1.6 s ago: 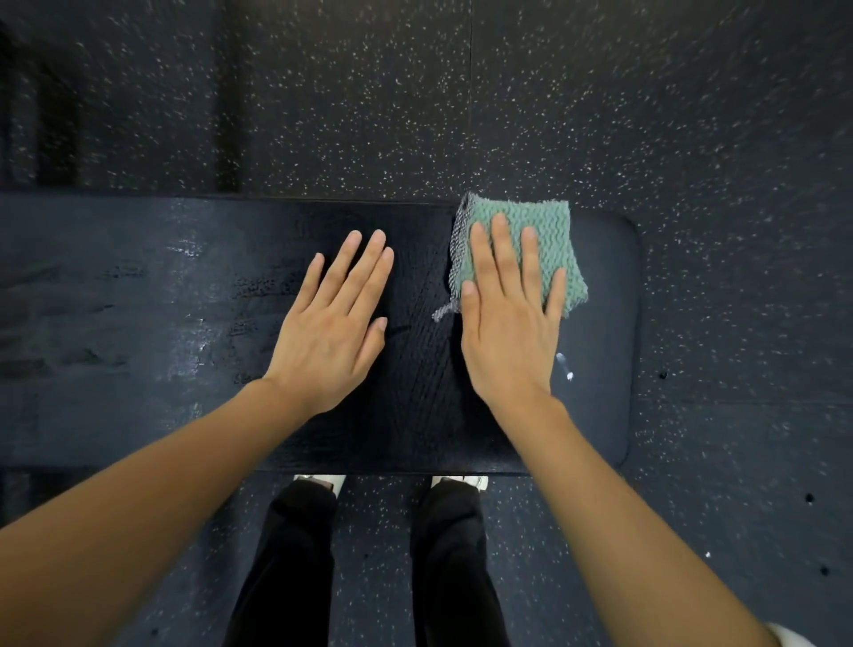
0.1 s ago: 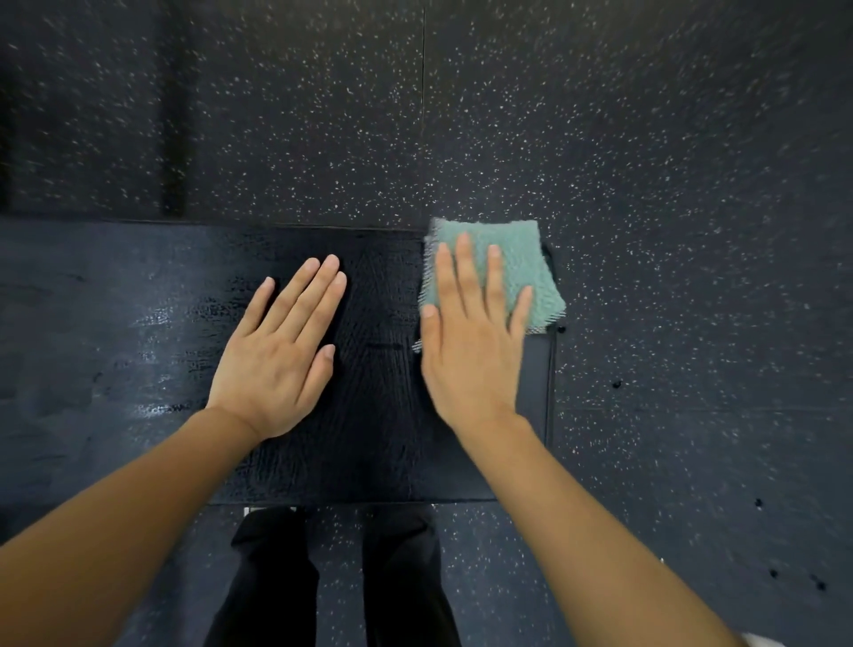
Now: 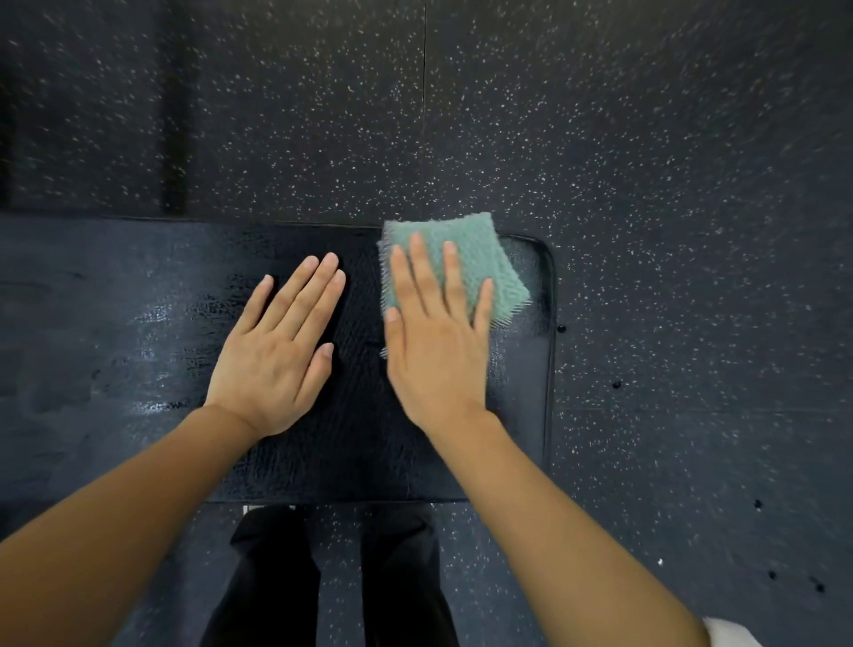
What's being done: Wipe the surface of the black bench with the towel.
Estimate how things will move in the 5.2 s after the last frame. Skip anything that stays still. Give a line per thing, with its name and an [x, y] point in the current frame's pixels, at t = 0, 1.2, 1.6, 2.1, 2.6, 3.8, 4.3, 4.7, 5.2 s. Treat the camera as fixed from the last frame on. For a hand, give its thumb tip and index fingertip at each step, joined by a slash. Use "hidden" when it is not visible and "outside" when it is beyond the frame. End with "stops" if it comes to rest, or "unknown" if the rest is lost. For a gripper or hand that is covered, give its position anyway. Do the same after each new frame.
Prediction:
green towel: [449, 275] [495, 300] [489, 375] [486, 404] [480, 408] [401, 435] [469, 456] [456, 430] [510, 312]
right hand: [398, 306]/[403, 247] [443, 327]/[458, 269] [436, 412]/[455, 351] [434, 423]/[453, 364] [423, 432]/[451, 375] [361, 481]/[361, 421] [410, 464]/[435, 412] [419, 458]/[429, 401] [477, 318]/[495, 266]

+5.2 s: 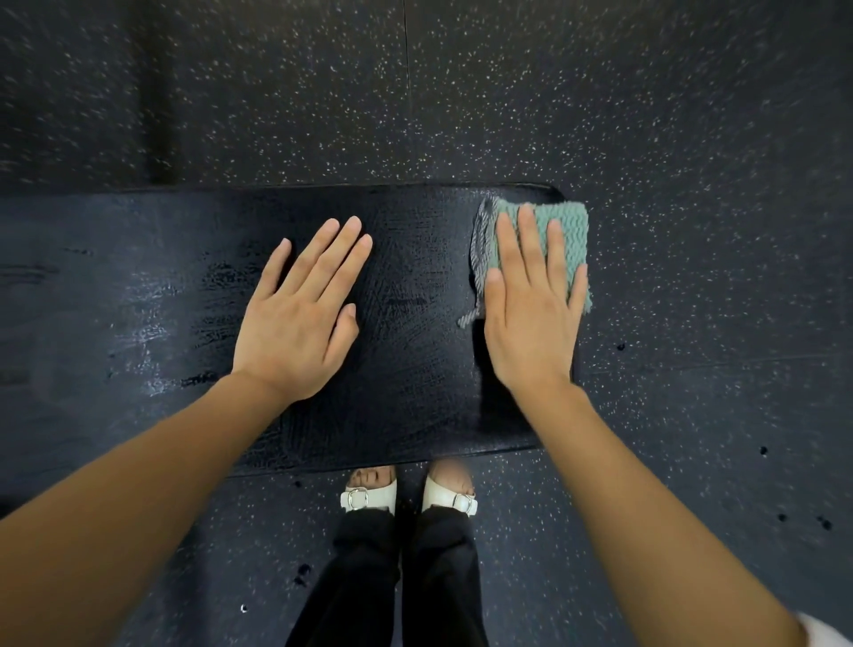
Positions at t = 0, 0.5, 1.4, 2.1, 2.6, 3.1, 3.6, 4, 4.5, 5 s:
green towel: [530, 259] [532, 310] [551, 318] [570, 327] [573, 324] [563, 287] [575, 388] [564, 278] [578, 357] [551, 230]
left hand: [348, 299]/[357, 233] [349, 299]/[357, 236] [507, 305]/[509, 241] [520, 289]/[521, 225] [521, 286]/[517, 222] [524, 286]/[516, 222] [521, 288]/[519, 224] [523, 286]/[520, 223] [518, 289]/[519, 224] [517, 288]/[508, 224]
right hand: [498, 267]/[511, 215] [494, 339]/[501, 285] [525, 355]/[538, 295] [560, 353]/[574, 294] [570, 361]/[573, 301] [560, 315]/[564, 258] [569, 430]/[577, 358] [558, 301]/[568, 248] [564, 385]/[589, 319] [544, 249]/[561, 190]

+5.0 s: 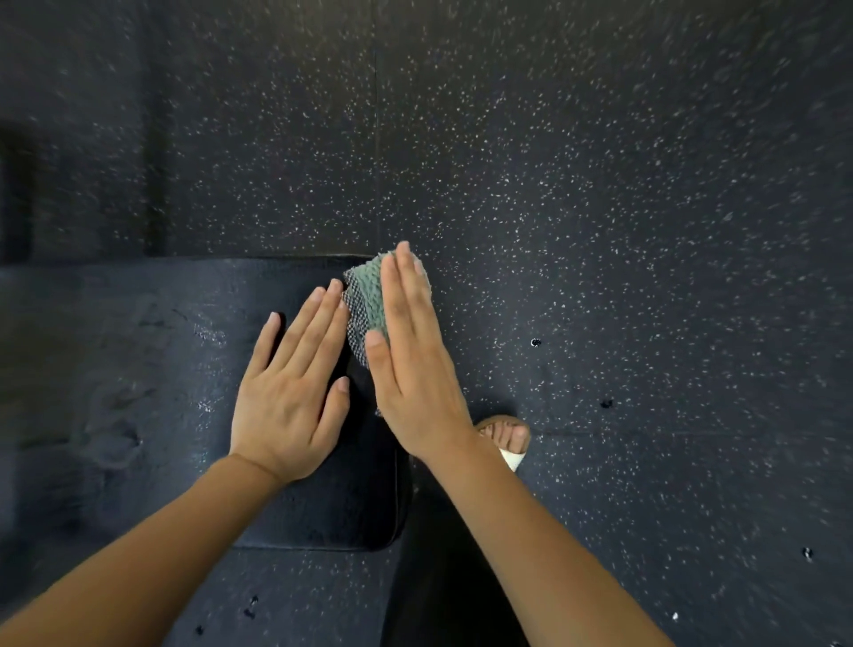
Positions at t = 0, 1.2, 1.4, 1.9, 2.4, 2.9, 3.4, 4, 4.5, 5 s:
green towel: [385, 304] [347, 278] [328, 273] [317, 266] [303, 262] [267, 258] [302, 259] [242, 260] [223, 259] [191, 259]
left hand: [343, 367]/[337, 297] [297, 324]/[242, 287] [288, 321]/[228, 294] [262, 317]/[200, 310] [240, 297]/[176, 287] [228, 304]/[164, 299] [219, 309]/[168, 289] [197, 318]/[140, 298] [176, 322]/[118, 299] [151, 308]/[102, 296]
right hand: [377, 325]/[398, 260] [350, 308]/[311, 264] [332, 301]/[285, 268] [350, 281]/[289, 255] [317, 275]/[265, 241] [285, 267]/[239, 242] [317, 269]/[267, 243] [267, 267]/[212, 239] [229, 265]/[188, 241] [215, 275]/[164, 249]

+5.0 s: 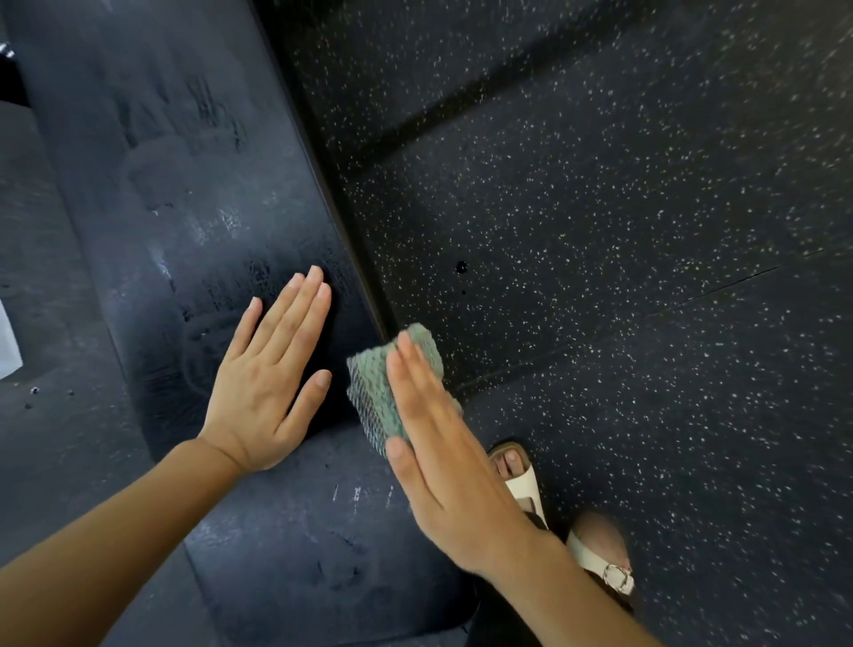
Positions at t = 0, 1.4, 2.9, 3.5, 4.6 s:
green towel: [397, 387] [358, 285] [348, 266] [311, 165] [287, 105]
left hand: [333, 357]/[327, 282] [265, 228]/[243, 155] [268, 226]/[250, 156] [269, 230]/[248, 150] [256, 200]/[234, 139]
right hand: [390, 426]/[397, 347] [346, 307]/[347, 230] [342, 299]/[338, 223] [293, 176]/[292, 106] [267, 102]/[271, 45]

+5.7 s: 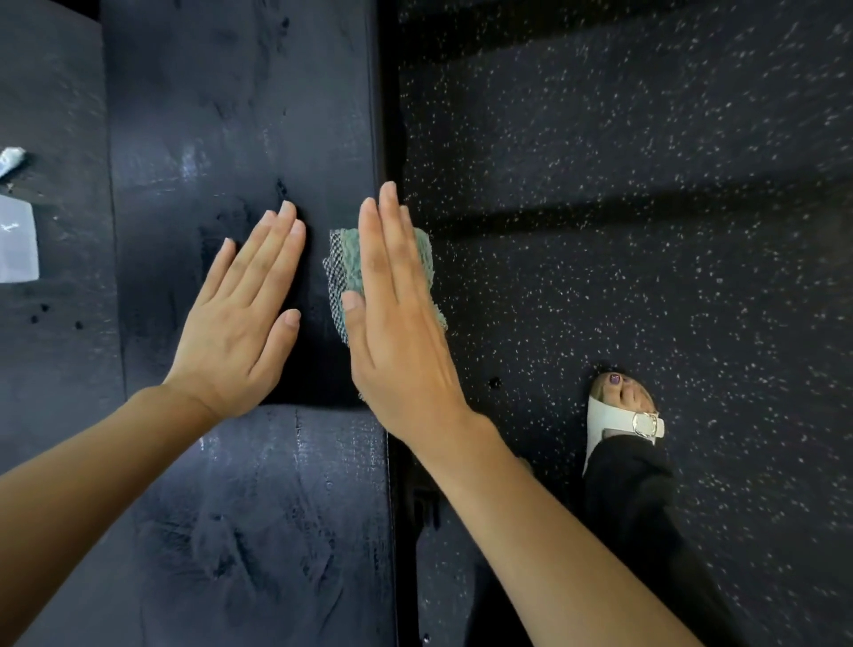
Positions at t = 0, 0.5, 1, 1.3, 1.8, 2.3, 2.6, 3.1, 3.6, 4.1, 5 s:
green towel: [382, 284] [383, 306] [375, 183] [376, 220] [373, 131] [376, 175] [377, 160] [370, 44] [373, 113] outside outside
left hand: [295, 299]/[296, 221] [295, 229]/[294, 148] [291, 187]/[293, 105] [288, 153]/[290, 70] [288, 133]/[288, 49] [291, 137]/[291, 51] [290, 137]/[292, 53] [290, 140]/[291, 44] [290, 143]/[295, 47] [293, 132]/[295, 48] [285, 26]/outside
right hand: [359, 286]/[379, 210] [360, 321]/[375, 239] [356, 176]/[374, 99] [355, 234]/[373, 154] [352, 109]/[375, 37] [354, 189]/[370, 110] [354, 149]/[371, 69] [339, 24]/outside [348, 96]/[363, 21] outside outside

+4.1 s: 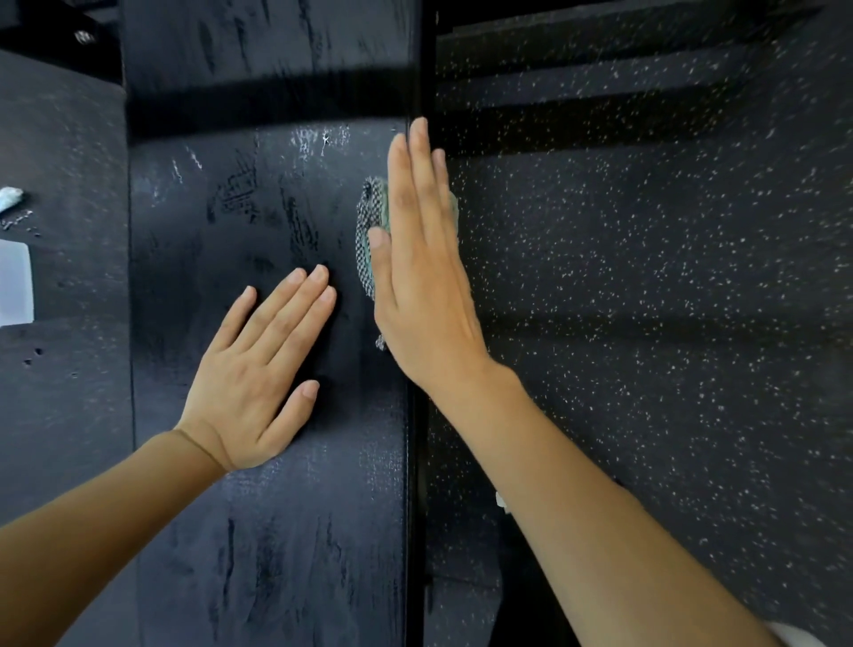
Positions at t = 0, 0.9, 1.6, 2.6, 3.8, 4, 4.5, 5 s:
green towel: [407, 237] [408, 156] [402, 95] outside outside outside outside outside
left hand: [324, 363]/[331, 279] [323, 263]/[324, 181] [331, 83]/outside outside outside outside outside outside
right hand: [386, 216]/[411, 143] [389, 127]/[409, 42] [379, 60]/outside outside outside outside outside outside

